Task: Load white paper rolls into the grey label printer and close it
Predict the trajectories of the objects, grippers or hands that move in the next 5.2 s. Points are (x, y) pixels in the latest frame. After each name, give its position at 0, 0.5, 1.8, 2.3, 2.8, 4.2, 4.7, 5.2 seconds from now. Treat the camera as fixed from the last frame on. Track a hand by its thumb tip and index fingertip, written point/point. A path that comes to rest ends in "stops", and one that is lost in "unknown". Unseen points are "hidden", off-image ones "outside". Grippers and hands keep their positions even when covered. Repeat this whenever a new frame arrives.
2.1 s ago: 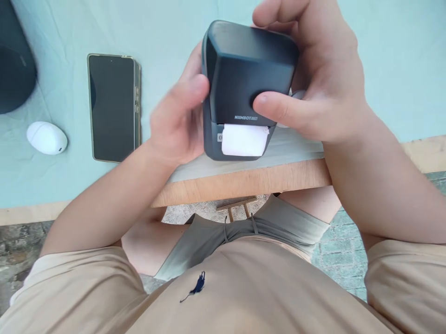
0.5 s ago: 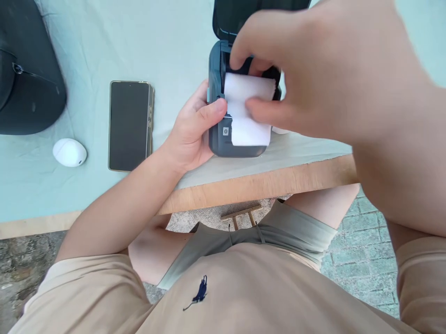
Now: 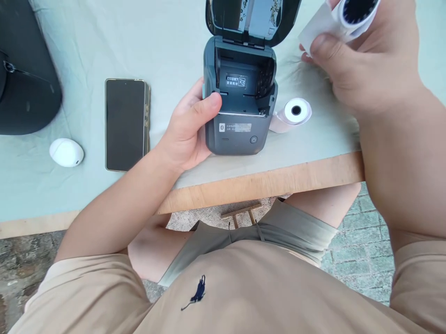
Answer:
grey label printer: (240, 95) (241, 94) (239, 96) (239, 96) (239, 98) (239, 98) (240, 109) (239, 106)
white paper roll with wide black core: (343, 20) (307, 65) stops
white paper roll with narrow core: (291, 115) (291, 115) (288, 110) (371, 71) hidden (239, 109) (232, 155) (237, 149)
left hand: (226, 85)/(234, 81) (225, 86)/(234, 81) (228, 84)/(242, 75) (228, 83)/(243, 59) (228, 83)/(241, 69) (234, 128)/(227, 71) (217, 116)/(221, 73) (206, 66)/(234, 63)

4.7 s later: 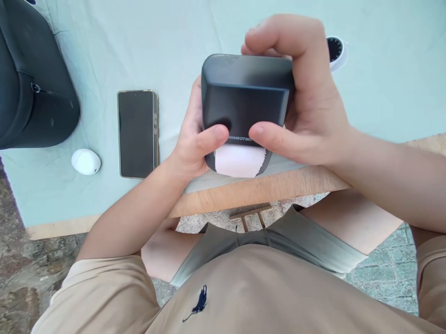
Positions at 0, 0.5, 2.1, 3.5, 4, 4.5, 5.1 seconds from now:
grey label printer: (245, 113) (244, 110) (258, 111) (250, 103) (250, 105) (250, 108) (248, 103)
white paper roll with wide black core: (334, 54) (334, 54) (334, 54) (334, 54) (324, 57) hidden (248, 109)
white paper roll with narrow core: (239, 161) (244, 155) (257, 119) outside outside stops
left hand: (222, 123)/(224, 78) (209, 74)/(237, 67) (235, 90)/(256, 76) (221, 85)/(245, 83) (225, 89)/(244, 75) (224, 91)/(241, 77) (232, 95)/(239, 74)
right hand: (254, 123)/(235, 55) (257, 119)/(235, 49) (261, 113)/(253, 82) (333, 34)/outside (298, 86)/(302, 55) (281, 90)/(266, 61) (255, 150)/(255, 132)

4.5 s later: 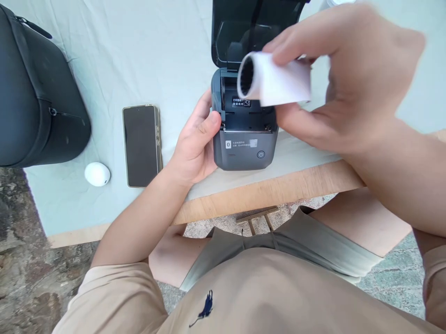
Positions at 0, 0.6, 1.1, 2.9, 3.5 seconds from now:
grey label printer: (245, 116) (242, 113) (247, 109) (251, 120) (238, 111)
white paper roll with wide black core: hidden (240, 120) (245, 130) (253, 123) (334, 61)
left hand: (218, 103)/(234, 88) (224, 108)/(232, 85) (247, 150)/(224, 77) (222, 111)/(244, 88) (203, 94)/(223, 70)
right hand: (271, 100)/(254, 73) (250, 158)/(251, 140) unknown

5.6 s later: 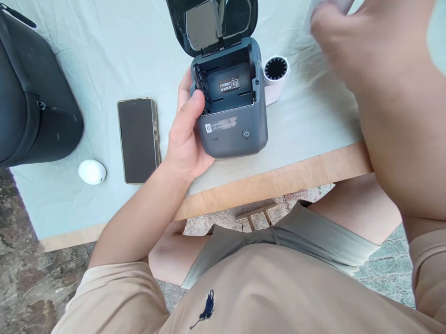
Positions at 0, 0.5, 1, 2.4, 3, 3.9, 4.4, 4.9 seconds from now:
grey label printer: (229, 97) (245, 108) (245, 105) (256, 116) (254, 117) (256, 107) (259, 115) (253, 110)
white paper roll with narrow core: hidden hidden (247, 110) (257, 158) (255, 158) (257, 114) (264, 123) outside
left hand: (204, 88)/(208, 53) (218, 106)/(209, 65) (215, 105)/(215, 66) (245, 151)/(234, 64) (208, 112)/(245, 91) (233, 102)/(246, 76) (227, 123)/(246, 78) (225, 102)/(214, 63)

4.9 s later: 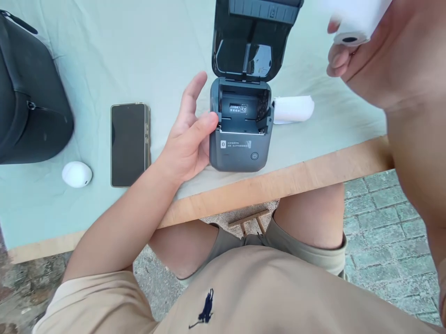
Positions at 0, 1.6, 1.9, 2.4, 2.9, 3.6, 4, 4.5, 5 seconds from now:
white paper roll with wide black core: (293, 109) (257, 80) (241, 108) (242, 124) (242, 149) (238, 155) (238, 149) (238, 153) (243, 117)
white paper roll with narrow core: (359, 19) hidden hidden hidden hidden (313, 55) (313, 55) (313, 55) hidden
left hand: (212, 110)/(204, 74) (217, 104)/(219, 80) (216, 106)/(217, 79) (232, 135)/(213, 77) (229, 151)/(213, 78) (207, 104)/(219, 84) (199, 91)/(212, 66) (201, 95)/(194, 60) (222, 104)/(236, 91)
right hand: outside (255, 103)/(261, 87) (252, 111)/(256, 104) (247, 139)/(243, 122) unknown

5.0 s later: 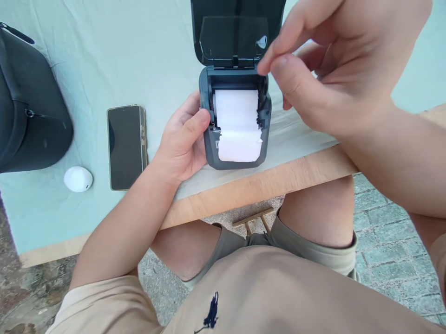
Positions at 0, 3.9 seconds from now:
white paper roll with wide black core: (237, 111) (373, 44)
left hand: (211, 97)/(229, 84) (228, 152)/(211, 71)
right hand: (268, 58)/(247, 66) (258, 37)/(239, 11)

